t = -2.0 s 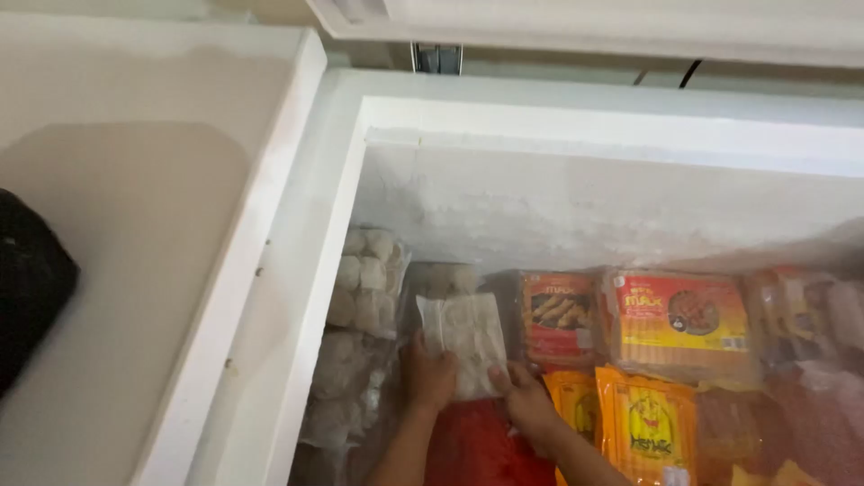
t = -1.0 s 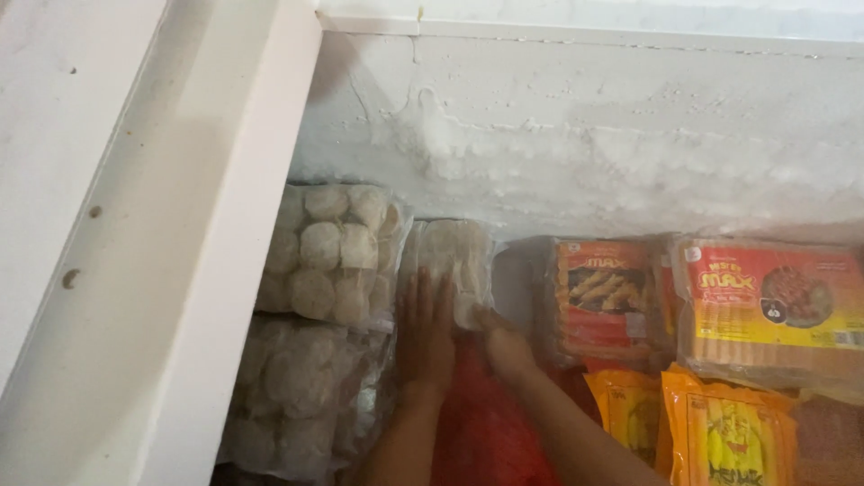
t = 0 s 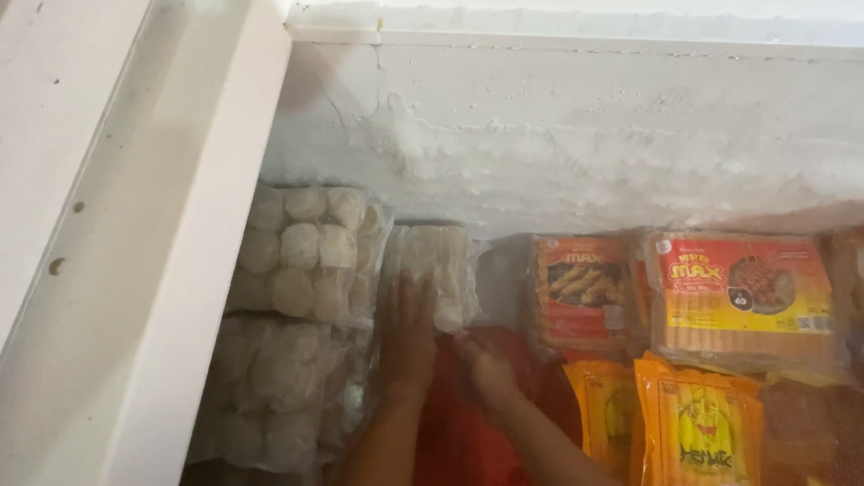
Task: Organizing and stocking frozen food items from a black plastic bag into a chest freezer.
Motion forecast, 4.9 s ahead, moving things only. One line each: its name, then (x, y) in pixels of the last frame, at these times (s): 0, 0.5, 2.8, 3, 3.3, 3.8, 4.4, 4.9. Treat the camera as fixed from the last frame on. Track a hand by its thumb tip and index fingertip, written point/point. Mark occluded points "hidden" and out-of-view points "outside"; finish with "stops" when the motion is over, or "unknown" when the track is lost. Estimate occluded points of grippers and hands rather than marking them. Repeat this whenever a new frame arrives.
clear pack of frozen meatballs: (431, 275) (426, 268) (361, 413) stops
black plastic bag: outside outside outside outside outside (99, 352) outside outside
right hand: (467, 337)/(458, 334) (465, 305)/(446, 304) outside outside unknown

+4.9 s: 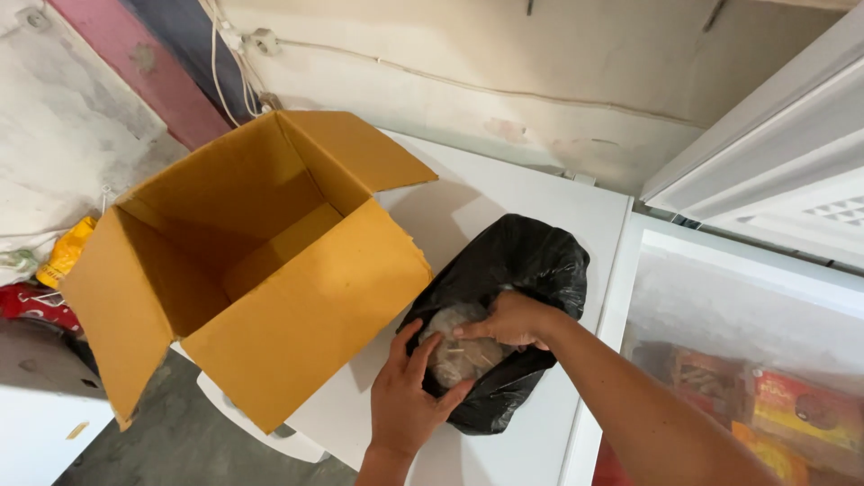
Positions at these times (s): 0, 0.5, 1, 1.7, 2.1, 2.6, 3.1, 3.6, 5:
clear pack of frozen meatballs: (462, 344) (469, 344) (506, 291) (665, 308) (751, 372) (707, 431) (615, 397) (528, 370) (551, 377)
black plastic bag: (499, 324) (496, 328) (490, 358) (463, 312) stops
small pink cloth: hidden (518, 355) (564, 313) (720, 346) (764, 390) (758, 422) (649, 402) (541, 381) (583, 390)
left hand: (472, 385)/(435, 339) (478, 386)/(431, 337) (455, 361)/(432, 340) (645, 299)/(628, 285) (759, 372)/(726, 357) (674, 405)/(657, 389) (591, 376)/(567, 369) (513, 371)/(495, 375) (573, 376)/(569, 372)
right hand: (455, 337)/(485, 335) (458, 342)/(479, 329) (519, 284)/(518, 268) (723, 278)/(697, 281) (803, 344)/(798, 327) (725, 404)/(710, 396) (627, 395)/(617, 385) (528, 379)/(523, 376) (576, 395)/(575, 379)

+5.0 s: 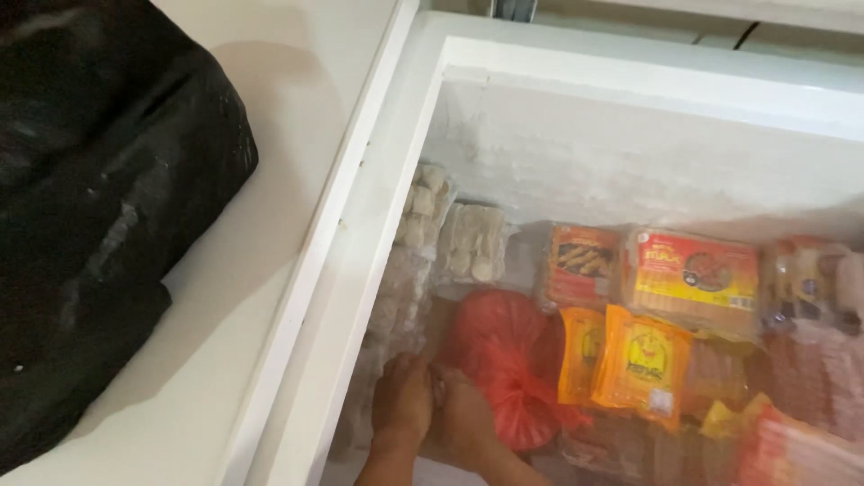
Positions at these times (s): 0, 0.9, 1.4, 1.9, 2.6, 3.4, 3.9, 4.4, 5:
clear pack of frozen meatballs: hidden hidden outside outside hidden (504, 351) (388, 362) (356, 342) (350, 347)
black plastic bag: (97, 209) (218, 228) (225, 230) (233, 233) (179, 152) stops
small pink cloth: (437, 387) outside outside outside hidden (557, 382) hidden hidden (367, 364)
left hand: (423, 367)/(421, 358) outside unknown
right hand: (424, 398)/(427, 371) outside (71, 279)/(89, 293) outside unknown

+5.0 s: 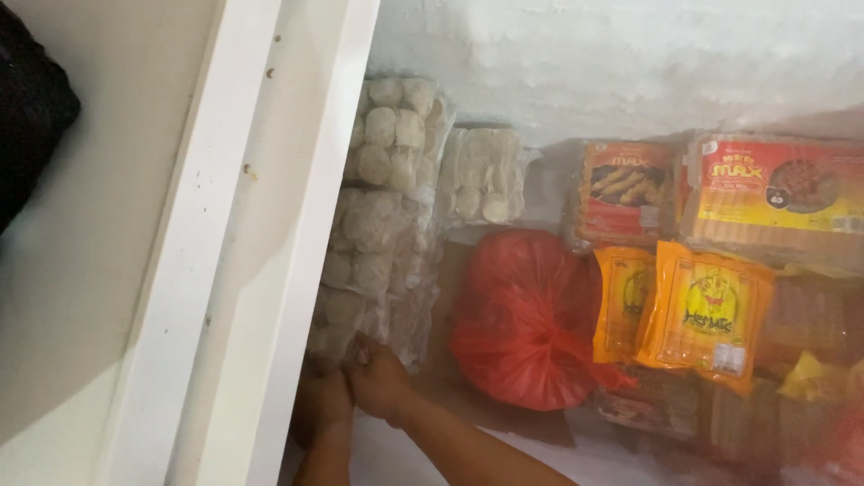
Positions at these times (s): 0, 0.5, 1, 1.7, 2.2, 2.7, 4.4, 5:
clear pack of frozen meatballs: (340, 335) (338, 332) (346, 374) hidden hidden hidden hidden hidden
black plastic bag: (30, 108) (30, 108) (30, 108) (30, 108) (60, 181) outside hidden hidden
small pink cloth: (362, 354) (372, 354) (461, 327) hidden hidden hidden hidden hidden
left hand: (318, 351)/(304, 360) (322, 347)/(318, 368) (419, 313)/(390, 297) unknown
right hand: (347, 356)/(352, 334) (358, 361)/(366, 339) (433, 311)/(446, 323) unknown

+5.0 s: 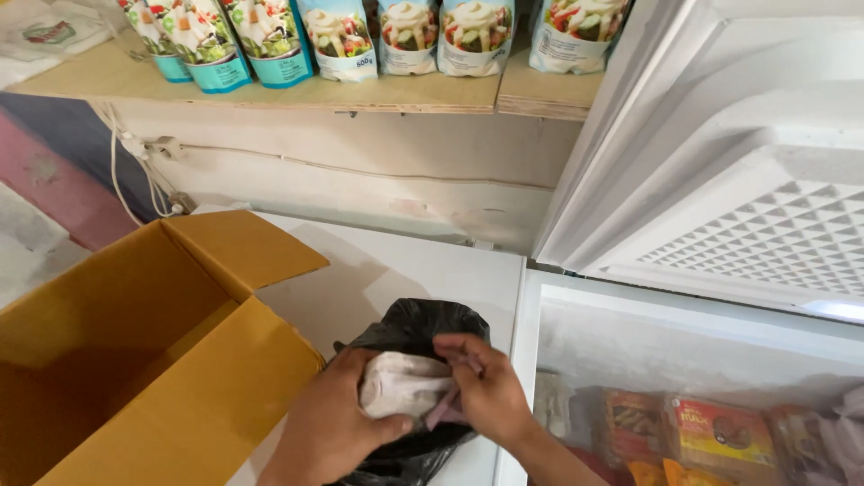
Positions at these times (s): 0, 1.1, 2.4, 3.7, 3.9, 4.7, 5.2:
clear pack of frozen meatballs: (408, 387) (654, 441) (582, 389) (571, 378) (569, 379) stops
small pink cloth: (450, 396) hidden (602, 428) hidden hidden hidden hidden
left hand: (410, 427)/(386, 365) (655, 451)/(619, 405) (593, 407)/(565, 394) (545, 374)/(534, 387) stops
right hand: (455, 372)/(435, 351) (715, 414)/(679, 401) (570, 382)/(576, 382) (560, 376)/(585, 373) (559, 375)/(585, 373) (565, 375)/(584, 359) (560, 391)/(579, 372)

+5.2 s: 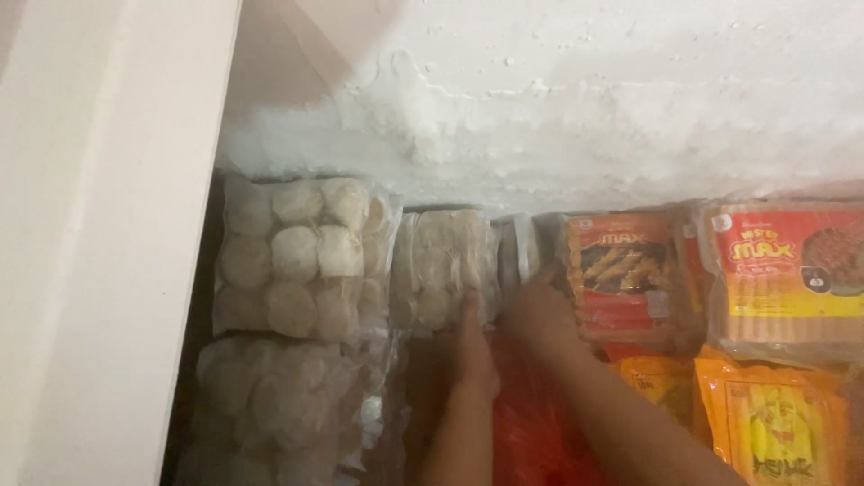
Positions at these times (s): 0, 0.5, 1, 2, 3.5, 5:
clear pack of frozen meatballs: (516, 263) (513, 268) (518, 269) (525, 267) (495, 306) (495, 306)
left hand: (468, 291)/(460, 296) (479, 345)/(472, 338) (505, 348)/(492, 333) (460, 302)/(412, 321) unknown
right hand: (502, 301)/(538, 259) (516, 308)/(532, 308) (516, 307)/(531, 308) (526, 315)/(541, 268) unknown

